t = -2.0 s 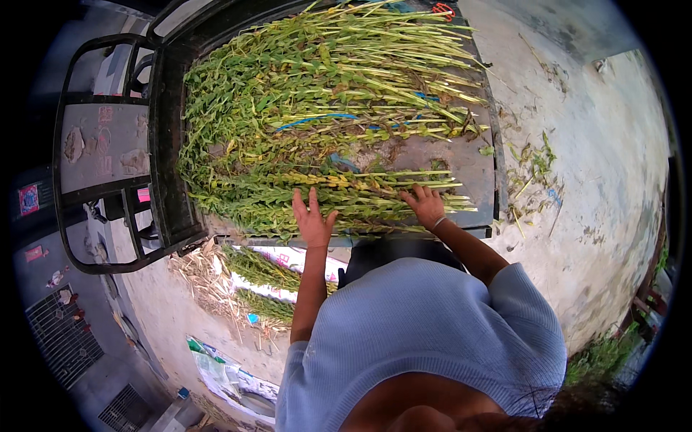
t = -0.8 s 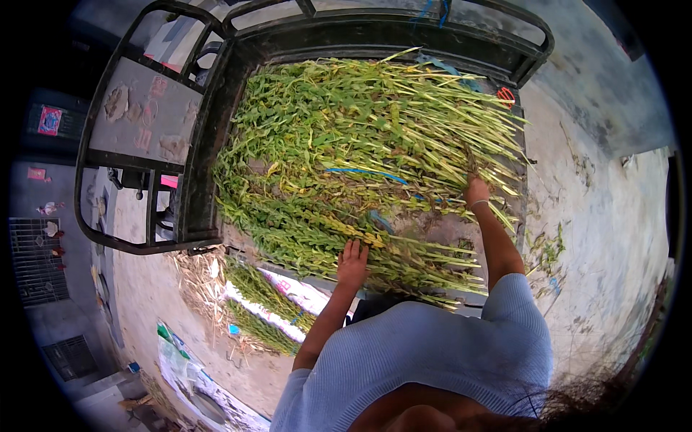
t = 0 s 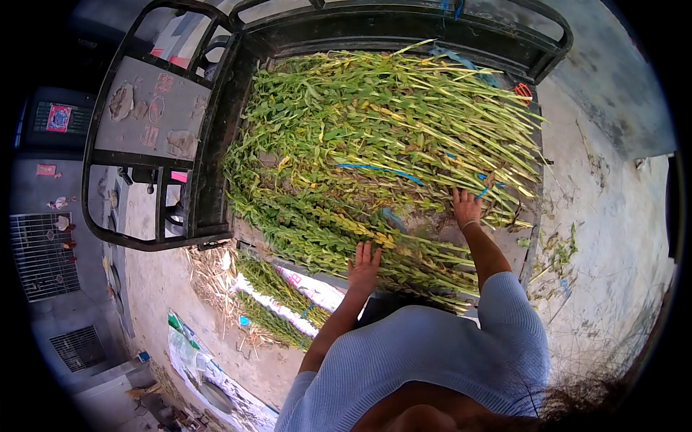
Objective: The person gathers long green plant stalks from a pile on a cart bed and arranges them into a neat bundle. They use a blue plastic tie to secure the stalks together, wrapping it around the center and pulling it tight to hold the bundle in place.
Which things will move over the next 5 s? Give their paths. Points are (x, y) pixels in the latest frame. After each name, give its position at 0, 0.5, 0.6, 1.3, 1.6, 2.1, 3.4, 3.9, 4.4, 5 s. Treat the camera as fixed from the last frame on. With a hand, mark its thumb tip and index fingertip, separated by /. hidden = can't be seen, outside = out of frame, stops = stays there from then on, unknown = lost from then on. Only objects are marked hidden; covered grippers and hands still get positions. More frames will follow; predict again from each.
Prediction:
handful of yellowish podded stalks: (373, 191) (377, 187) (382, 185) (412, 178) (391, 195) (412, 136) (412, 191) (408, 198) stops
bright blue plastic string: (413, 180) (413, 180) (413, 180) (441, 173) (461, 189) (445, 163) (427, 244) (425, 242) (426, 236) (394, 221)
left hand: (374, 275)/(379, 249) (380, 274)/(379, 246) (381, 274)/(379, 245) (406, 227)/(386, 208) (389, 185)/(409, 172) (425, 184)/(417, 167) (427, 216)/(427, 213) (433, 228)/(438, 234) (429, 232)/(434, 239) (443, 237)/(442, 231)
right hand: (461, 203)/(456, 188) (465, 211)/(457, 186) (473, 199)/(459, 173) (514, 198)/(494, 161) (547, 222)/(531, 171) (523, 219)/(520, 190) (455, 237)/(451, 209) (442, 240)/(446, 207) (460, 231)/(459, 206) (460, 304)/(481, 262)

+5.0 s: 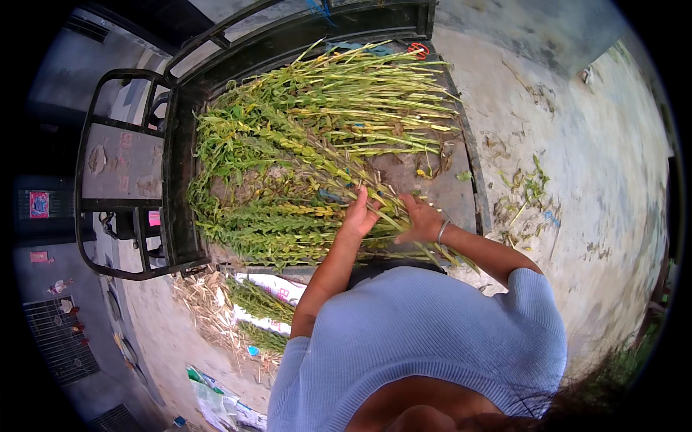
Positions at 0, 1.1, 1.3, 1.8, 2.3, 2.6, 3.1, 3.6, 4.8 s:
handful of yellowish podded stalks: (330, 171) (301, 182) (301, 207) (317, 224) (317, 228) (317, 229) hidden hidden hidden
bright blue plastic string: (328, 194) (357, 204) (349, 180) stops
single leafy green stalk: hidden hidden hidden (311, 165) (311, 165) (311, 165) (311, 166) (339, 157) (333, 162)
left hand: (362, 186)/(365, 185) (248, 179)/(263, 159) (246, 210)/(258, 193) (290, 231)/(278, 234) (326, 247)/(327, 213) (325, 239)/(332, 214) (326, 237)/(335, 216) (325, 239)/(333, 216) (294, 233)/(296, 214)
right hand: (400, 240)/(403, 195) (468, 238)/(458, 212) (441, 237)/(429, 216) (425, 228)/(408, 218) (423, 238)/(408, 220) (419, 242)/(411, 213) (395, 196)/(398, 190) (406, 171)/(413, 163) (409, 235)/(410, 220)

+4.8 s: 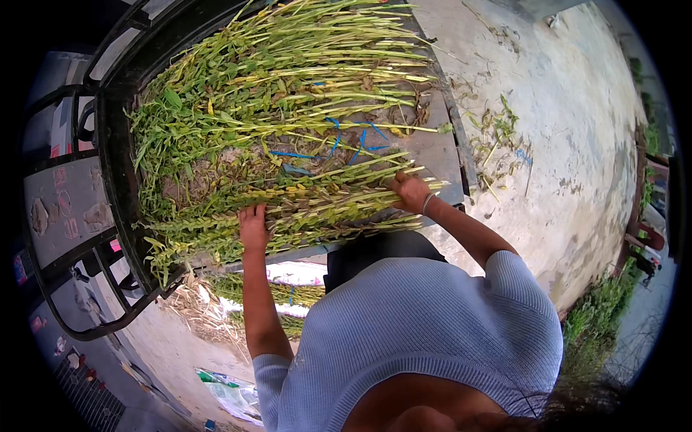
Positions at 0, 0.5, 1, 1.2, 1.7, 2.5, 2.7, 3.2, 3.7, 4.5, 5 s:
bright blue plastic string: (337, 140) (337, 140) (337, 140) (337, 140) (333, 139) (331, 117) (336, 89) (346, 91) stops
single leafy green stalk: (292, 127) (292, 127) (292, 127) (292, 127) (292, 127) (292, 127) (292, 127) (277, 132) (270, 111) (261, 130) (286, 177)
long green stalk with leafy tip: hidden hidden hidden hidden hidden hidden hidden hidden (283, 97) (292, 70) (310, 71)
yellow-green leaf: hidden hidden hidden hidden hidden hidden (317, 127) (317, 127) (307, 138) (362, 141) (376, 169)
left hand: (266, 225)/(264, 204) (277, 242)/(265, 203) (310, 233)/(301, 197) (303, 223)/(302, 197) (303, 219)/(303, 197) (304, 218)/(304, 199) (302, 216)/(302, 197) (302, 217)/(303, 198) (302, 215)/(304, 196) (284, 199)/(280, 180) (260, 184)/(273, 175)
right hand: (396, 203)/(394, 186) (430, 179)/(440, 170) (425, 182)/(427, 180) (406, 154)/(409, 154) (365, 140)/(364, 139) (345, 117)/(349, 116) (365, 41)/(371, 30) (368, 151)/(371, 149) (384, 108)/(391, 98) (402, 167)/(409, 177) (383, 204)/(380, 184)

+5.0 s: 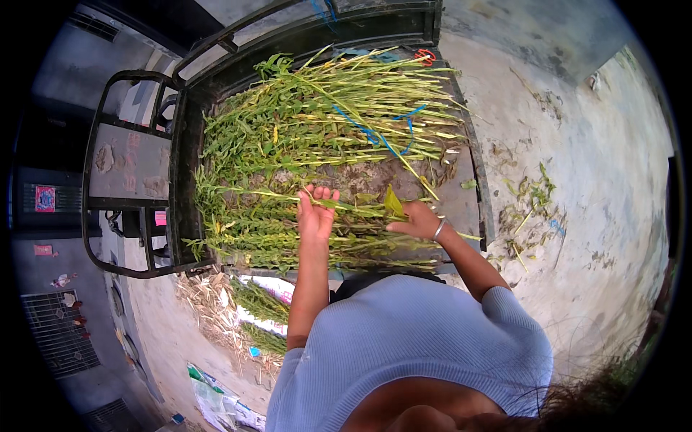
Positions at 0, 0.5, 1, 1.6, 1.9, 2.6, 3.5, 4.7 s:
single leafy green stalk: (324, 203) (311, 210) (311, 210) (303, 213) (311, 208) (323, 203) (330, 238) hidden
yellow-green leaf: (394, 203) (442, 170) (398, 198) (387, 176) (329, 185) (324, 195) hidden hidden
left hand: (298, 192)/(310, 188) (290, 204)/(301, 199) (310, 208)/(322, 205) (320, 213)/(329, 213) (347, 218)/(351, 217) (379, 237)/(385, 238) (310, 229)/(317, 232) (338, 280)/(331, 280)
right hand: (391, 230)/(394, 215) (443, 176)/(439, 181) (407, 196)/(405, 203) (386, 185)/(382, 184) (327, 197)/(331, 194) (320, 205)/(315, 205) (510, 235)/(523, 223) (367, 205)/(370, 205)

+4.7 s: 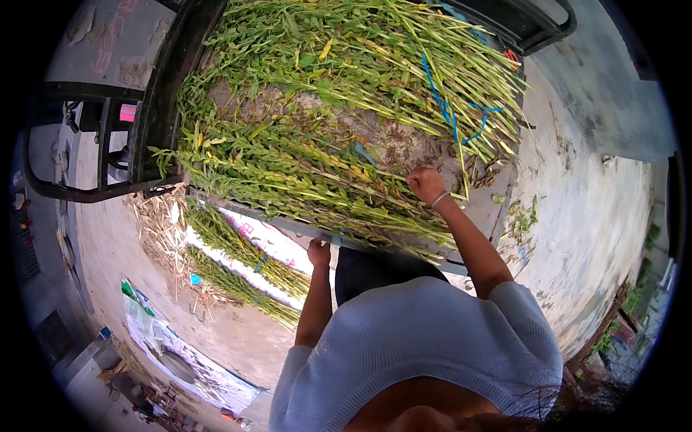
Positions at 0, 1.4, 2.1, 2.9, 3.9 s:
bundle of green sesame stalks: (314, 186) (333, 163) (336, 163) (353, 158) (349, 158)
gray-blue plastic tie: (363, 156) (377, 154) (370, 169) (369, 156) (360, 157)
left hand: (329, 239)/(320, 237) (366, 202)/(359, 205) (361, 200)/(354, 202) (356, 173)/(351, 170) (355, 178)/(345, 174)
right hand: (410, 180)/(411, 181) (364, 161)/(366, 155) (370, 183)/(368, 182) (364, 176)/(366, 169) (339, 193)/(344, 189)

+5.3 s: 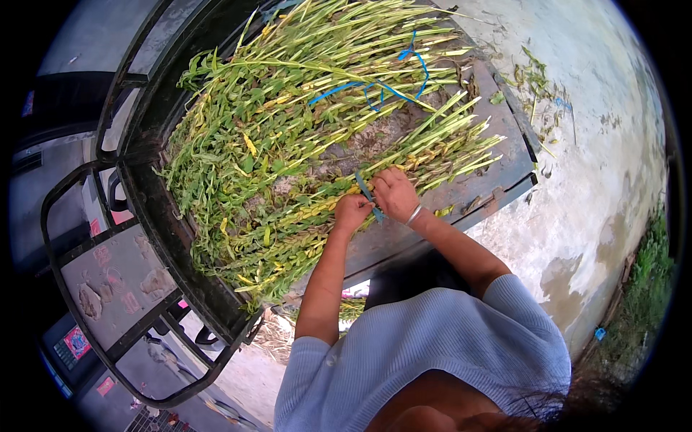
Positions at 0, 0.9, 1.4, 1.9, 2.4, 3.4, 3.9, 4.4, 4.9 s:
right hand: (377, 195)/(373, 184) (376, 207)/(378, 209) (377, 208)/(380, 205) (382, 211)/(382, 210) (387, 210)/(392, 207) (388, 207)/(390, 207) (388, 202)/(391, 202) (392, 209)/(393, 209) (388, 215)/(389, 211)

